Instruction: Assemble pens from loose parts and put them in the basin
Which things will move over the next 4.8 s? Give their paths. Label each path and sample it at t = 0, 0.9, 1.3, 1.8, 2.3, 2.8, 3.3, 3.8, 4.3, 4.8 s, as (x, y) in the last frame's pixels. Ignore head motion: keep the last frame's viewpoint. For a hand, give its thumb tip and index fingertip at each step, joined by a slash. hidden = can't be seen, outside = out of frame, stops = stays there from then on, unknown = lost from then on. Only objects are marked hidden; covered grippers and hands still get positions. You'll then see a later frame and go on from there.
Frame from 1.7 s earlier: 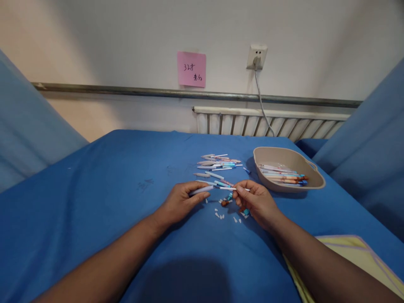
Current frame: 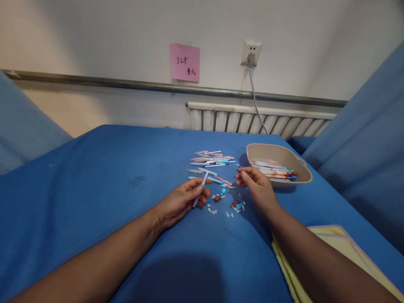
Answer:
white ink refill: (206, 177) (201, 171) (199, 171) (199, 171) (202, 172) (201, 172) (201, 172) (213, 184) (210, 181) (210, 181)
turquoise pen rear barrel: (215, 180) (215, 180) (212, 187) (212, 187) (212, 187) (212, 187) (215, 177) (227, 175) stops
left hand: (205, 187)/(211, 182) (200, 181)/(201, 180) (198, 180)/(201, 178) (199, 181)/(202, 179) (200, 182)/(202, 180) (199, 181)/(203, 180) (199, 181)/(202, 180) (207, 190)/(210, 190) (205, 187)/(207, 189) (206, 188)/(207, 189)
right hand: (241, 172)/(238, 171) (227, 185)/(224, 179) (229, 184)/(227, 183) (231, 179)/(229, 182) (230, 182)/(228, 183) (227, 184)/(225, 183) (218, 182)/(215, 176) (229, 173)/(227, 171) (228, 173)/(227, 167) (229, 175)/(230, 173)

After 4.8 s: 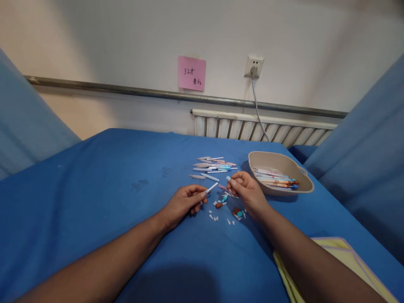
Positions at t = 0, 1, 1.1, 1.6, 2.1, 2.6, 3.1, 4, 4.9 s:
lavender-grey pen front barrel: (203, 194) (206, 203) (206, 203) (203, 205) (203, 207) (203, 206) (209, 205) (200, 189) (201, 191)
turquoise pen rear barrel: (230, 180) (222, 198) (222, 199) (221, 200) (223, 205) (224, 201) (225, 201) (206, 180) (208, 182)
small brown pen cap: (218, 205) hidden hidden hidden hidden hidden hidden (217, 204) (220, 191)
left hand: (209, 194)/(209, 194) (213, 205)/(217, 202) (214, 205)/(218, 203) (214, 208)/(216, 204) (214, 209)/(214, 200) (213, 207)/(214, 197) (212, 212)/(217, 200) (204, 186)/(208, 191) (206, 189)/(208, 194)
right hand: (231, 181)/(232, 179) (222, 201)/(219, 199) (221, 202)/(219, 201) (218, 204)/(217, 199) (216, 208)/(217, 205) (217, 205)/(215, 201) (213, 204)/(215, 198) (219, 208)/(215, 208) (222, 195)/(216, 189)

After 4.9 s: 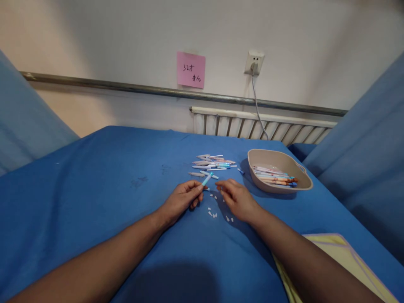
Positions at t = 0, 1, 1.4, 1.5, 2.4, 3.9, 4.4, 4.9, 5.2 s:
lavender-grey pen front barrel: (200, 189) (206, 198) (205, 198) (205, 198) (206, 200) (273, 156) hidden hidden hidden
turquoise pen rear barrel: (207, 179) (217, 191) (216, 189) (216, 189) (216, 191) (287, 155) (279, 167) (281, 171) (281, 171)
small brown pen cap: (220, 188) (228, 183) (226, 181) (226, 181) (227, 180) (300, 154) (289, 168) hidden hidden
left hand: (205, 186)/(207, 192) (212, 198)/(212, 203) (210, 195)/(211, 200) (210, 196)/(211, 200) (212, 198)/(213, 205) (279, 159)/(276, 161) (271, 168)/(267, 168) (272, 165)/(271, 165) (235, 159)/(233, 159)
right hand: (222, 192)/(215, 186) (226, 184)/(228, 177) (228, 180)/(225, 177) (227, 181)/(225, 178) (233, 177)/(224, 179) unknown

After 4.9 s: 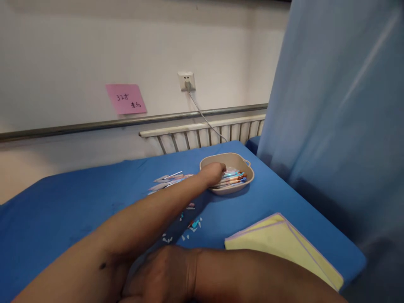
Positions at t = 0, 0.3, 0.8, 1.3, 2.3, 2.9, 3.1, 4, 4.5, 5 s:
pale blue pen front barrel: (160, 218) (160, 218) (160, 218) (162, 219) (157, 198) (158, 200) (158, 200) (140, 202) (146, 222) (149, 224)
white ink refill: hidden hidden hidden hidden hidden hidden hidden (160, 194) (163, 223) (163, 224)
left hand: (223, 173)/(225, 173) (178, 183)/(181, 181) (135, 216)/(141, 211) (149, 225)/(156, 220) (146, 205)/(152, 204) (151, 206)/(158, 200) (151, 205)/(158, 200) (139, 204)/(147, 197) (136, 231)/(148, 227) (140, 233)/(151, 228)
right hand: outside outside/(139, 297) (185, 200)/(184, 201) (180, 198)/(177, 193) (180, 199)/(180, 199) (180, 197)/(180, 199) (179, 197)/(179, 198) (168, 197)/(166, 197) (171, 225)/(169, 226) (173, 225)/(168, 226)

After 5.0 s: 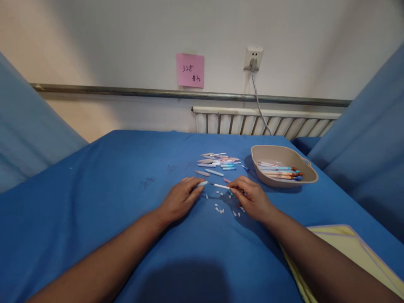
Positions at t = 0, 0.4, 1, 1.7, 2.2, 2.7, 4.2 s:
pale blue pen front barrel: (201, 184) (202, 185) (210, 196) (220, 208) (203, 190) (202, 191) (199, 189)
white ink refill: (222, 187) (223, 186) (223, 193) (230, 200) (209, 176) (204, 172) (201, 170)
left hand: (205, 188)/(208, 187) (205, 188)/(209, 186) (214, 199)/(221, 196) (223, 210)/(224, 220) (209, 188)/(212, 186) (204, 184)/(209, 181) (202, 182)/(205, 179)
right hand: (233, 190)/(226, 191) (234, 190)/(228, 190) (231, 192)/(225, 191) (242, 184)/(218, 183) (241, 180)/(239, 180) (238, 187)/(236, 186) (231, 172)/(230, 169)

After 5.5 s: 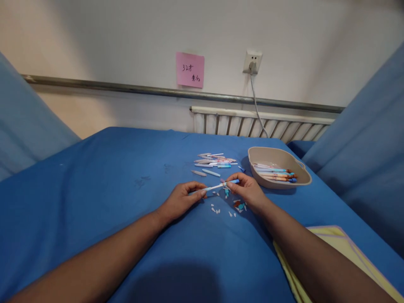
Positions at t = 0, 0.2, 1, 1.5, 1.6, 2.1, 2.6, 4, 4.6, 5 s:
pale blue pen front barrel: (202, 191) (202, 190) (201, 196) (200, 199) (201, 199) (201, 199) (202, 200) (204, 193) (200, 189) (199, 189)
sky blue pen rear barrel: (232, 182) (232, 181) (225, 191) (224, 195) (222, 194) (222, 197) (222, 196) (217, 188) (211, 182) (210, 183)
left hand: (208, 192)/(209, 192) (207, 192)/(209, 191) (210, 198)/(213, 198) (211, 201)/(214, 198) (211, 200)/(214, 198) (211, 202)/(215, 200) (211, 201)/(215, 200) (209, 193)/(212, 195) (205, 190)/(208, 190) (205, 190)/(209, 191)
right hand: (227, 184)/(227, 182) (229, 182)/(230, 181) (222, 195)/(220, 193) (219, 197)/(219, 195) (219, 200)/(217, 192) (218, 201)/(218, 200) (218, 198)/(217, 195) (223, 184)/(223, 188) (242, 187)/(241, 189) (239, 211)/(235, 200)

